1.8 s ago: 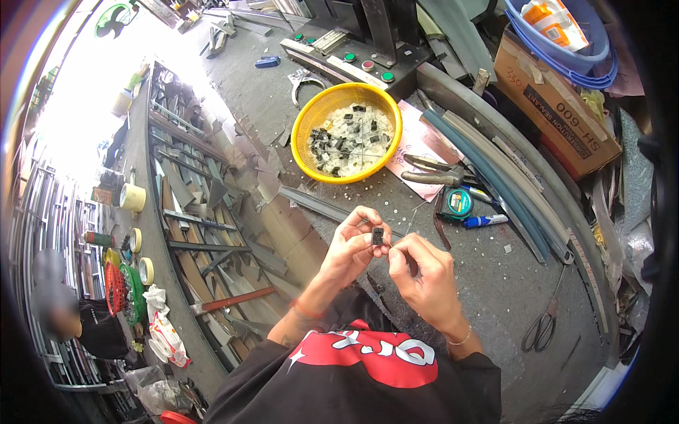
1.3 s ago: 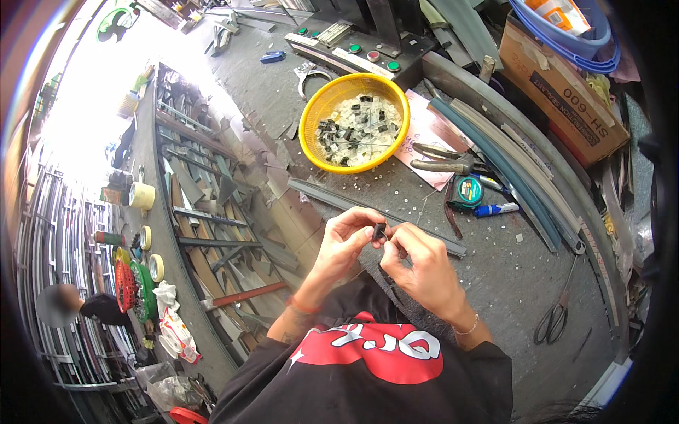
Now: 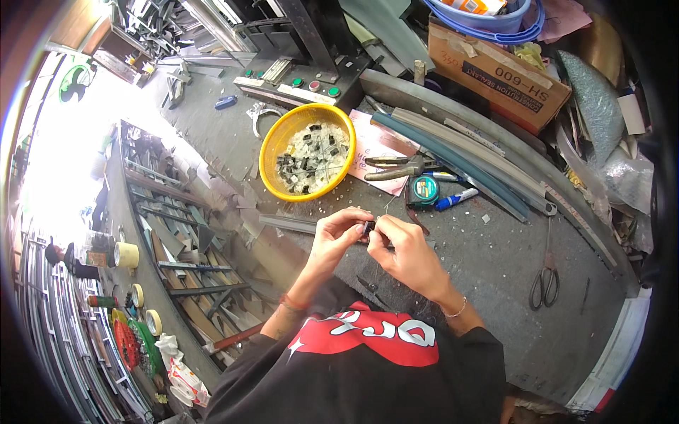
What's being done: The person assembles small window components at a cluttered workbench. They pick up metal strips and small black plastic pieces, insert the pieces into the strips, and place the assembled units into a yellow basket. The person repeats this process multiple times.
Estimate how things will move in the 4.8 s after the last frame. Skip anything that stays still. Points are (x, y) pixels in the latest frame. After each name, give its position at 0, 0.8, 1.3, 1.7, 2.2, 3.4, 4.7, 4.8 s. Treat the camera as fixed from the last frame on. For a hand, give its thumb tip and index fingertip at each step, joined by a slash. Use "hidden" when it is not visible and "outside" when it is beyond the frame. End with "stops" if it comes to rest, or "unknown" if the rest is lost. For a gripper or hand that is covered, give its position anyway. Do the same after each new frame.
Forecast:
thin grey string: (386, 210) (379, 260) (379, 265) (379, 262) (381, 256) hidden (380, 163) (382, 162)
left hand: (360, 228)/(366, 215) (375, 280)/(372, 271) (368, 237)/(368, 223) (368, 237)/(368, 224) (374, 275)/(374, 269) (400, 224)/(394, 224) (391, 233)/(387, 230) (385, 232)/(382, 220)
right hand: (370, 239)/(376, 236) (381, 284)/(377, 280) (379, 279)/(372, 283) (376, 276)/(369, 279) (377, 277)/(371, 277) (333, 110)/(341, 111) (384, 158)/(376, 166) (384, 158)/(375, 163)

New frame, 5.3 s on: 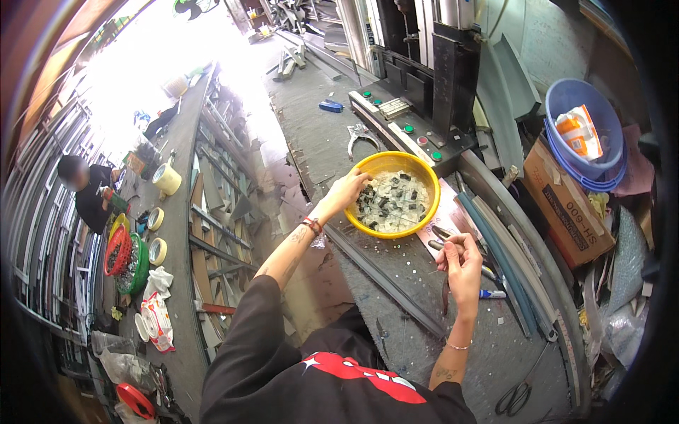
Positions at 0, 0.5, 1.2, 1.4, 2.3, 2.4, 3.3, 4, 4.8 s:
small black plastic clip: hidden hidden (395, 266) (396, 270) (386, 257) (388, 257) (388, 263) (391, 268) hidden
thin grey string: (447, 240) (438, 241) (400, 263) (398, 263) (397, 267) (397, 268) (396, 271) (395, 273) (398, 269)
left hand: (364, 188)/(368, 185) (368, 187)/(369, 180) (407, 271)/(400, 264) (401, 277)/(400, 271) (376, 261)/(376, 259) (378, 261)/(378, 259) (378, 268)/(382, 254) (385, 275)/(386, 260) (391, 275)/(390, 271)
right hand: (447, 240)/(445, 240) (442, 242)/(442, 241) (403, 262)/(403, 263) (399, 259)/(400, 260) (399, 272)/(403, 268) (399, 272)/(403, 268) (397, 277)/(404, 272) (396, 275)/(399, 271) (393, 271)/(388, 253)

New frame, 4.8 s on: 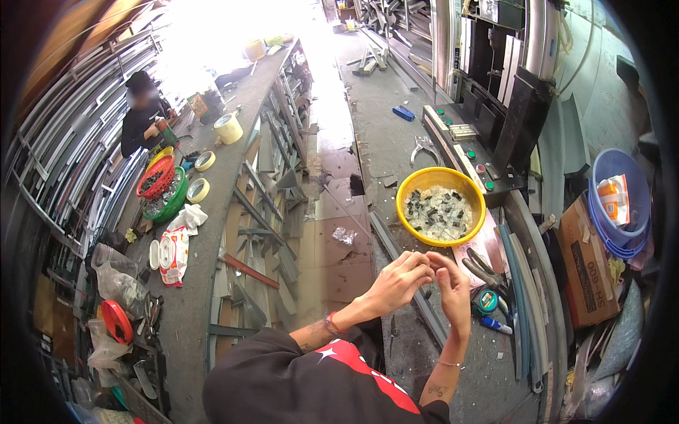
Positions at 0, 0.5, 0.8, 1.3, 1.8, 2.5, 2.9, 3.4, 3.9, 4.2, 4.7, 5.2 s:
thin grey string: (434, 270) (433, 263) (428, 259) (416, 261) (416, 256) (425, 265) (423, 271) (422, 270) (426, 265) (425, 267) (425, 266) (431, 268)
left hand: (425, 275)/(426, 271) (415, 261)/(419, 248) (420, 258)/(419, 257) (411, 231)/(415, 232) (417, 236)/(418, 229) (420, 267)/(425, 257) (416, 273)/(424, 268) (406, 268)/(419, 265) (413, 273)/(419, 269) (421, 268)/(417, 271) (422, 262)/(424, 268) (427, 271)/(427, 264)
right hand: (431, 270)/(430, 253) (436, 267)/(437, 269) (429, 266)/(427, 264) (422, 277)/(419, 278) (417, 278)/(420, 270) (428, 265)/(426, 265) (426, 265)/(422, 264) (426, 267)/(424, 265) (427, 266)/(426, 265) (423, 269)/(423, 267) (427, 270)/(428, 265) (431, 269)/(435, 267)

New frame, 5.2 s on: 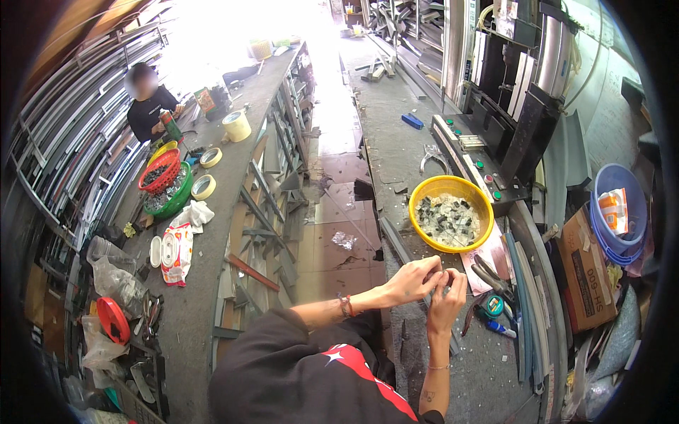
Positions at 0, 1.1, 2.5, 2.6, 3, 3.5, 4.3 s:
thin grey string: (443, 272) (449, 275) (448, 285) (449, 283) (446, 283) (444, 273) (450, 280)
left hand: (439, 275)/(439, 269) (448, 272)/(448, 277) (436, 277)/(445, 269) (442, 283)/(449, 275) (439, 270)/(439, 265) (427, 251)/(432, 246) (444, 281)/(444, 275)
right hand: (444, 274)/(447, 272) (451, 280)/(452, 274) (449, 291)/(459, 273) (448, 289)/(457, 273) (450, 285)/(458, 271) (457, 287)/(466, 273) (452, 285)/(458, 279)

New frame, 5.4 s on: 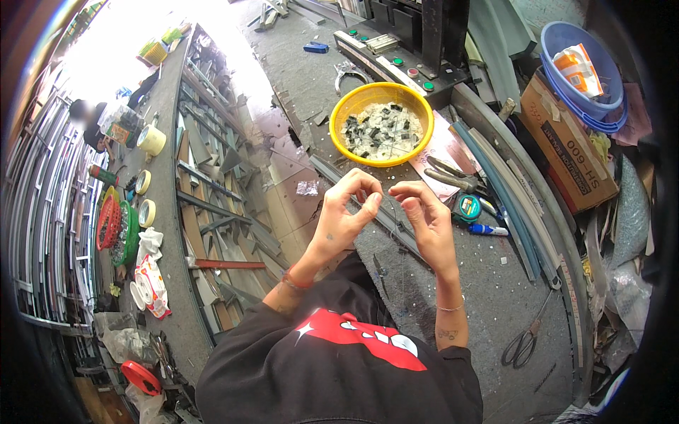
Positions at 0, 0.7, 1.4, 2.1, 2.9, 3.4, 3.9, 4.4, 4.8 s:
thin grey string: (385, 197) (398, 199) (405, 202) (405, 202) (401, 211) (393, 217) (387, 203) (392, 200) (392, 195)
left hand: (379, 198)/(376, 194) (392, 200)/(398, 192) (400, 209)/(401, 208) (402, 206)/(406, 207) (396, 204)/(403, 189) (375, 212)/(389, 205) (372, 204)/(379, 198) (387, 194)/(393, 203) (389, 196)/(394, 196)

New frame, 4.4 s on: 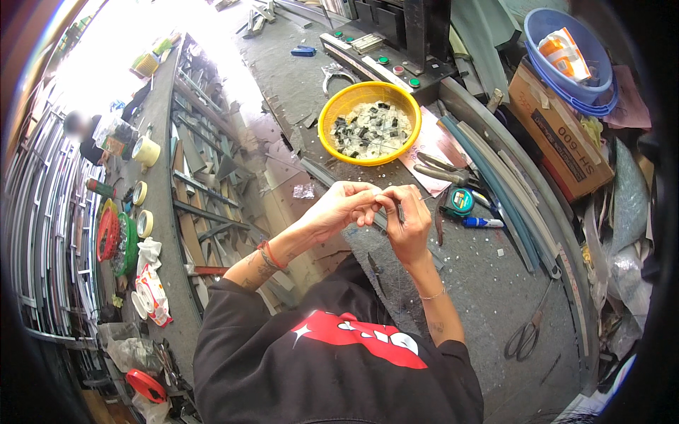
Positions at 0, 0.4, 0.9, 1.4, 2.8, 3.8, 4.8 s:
thin grey string: (381, 197) (381, 192) (399, 197) (401, 193) (399, 198) (386, 200) (380, 198)
left hand: (375, 191)/(382, 201) (377, 194)/(383, 194) (390, 194)/(391, 193) (394, 191)/(395, 186) (393, 200)/(394, 194) (386, 198)/(392, 198) (378, 193)/(386, 196)
right hand: (381, 196)/(384, 193) (382, 193)/(379, 189) (407, 181)/(410, 180) (402, 191)/(410, 190) (394, 198)/(399, 200) (392, 203)/(391, 196) (384, 201)/(383, 197)

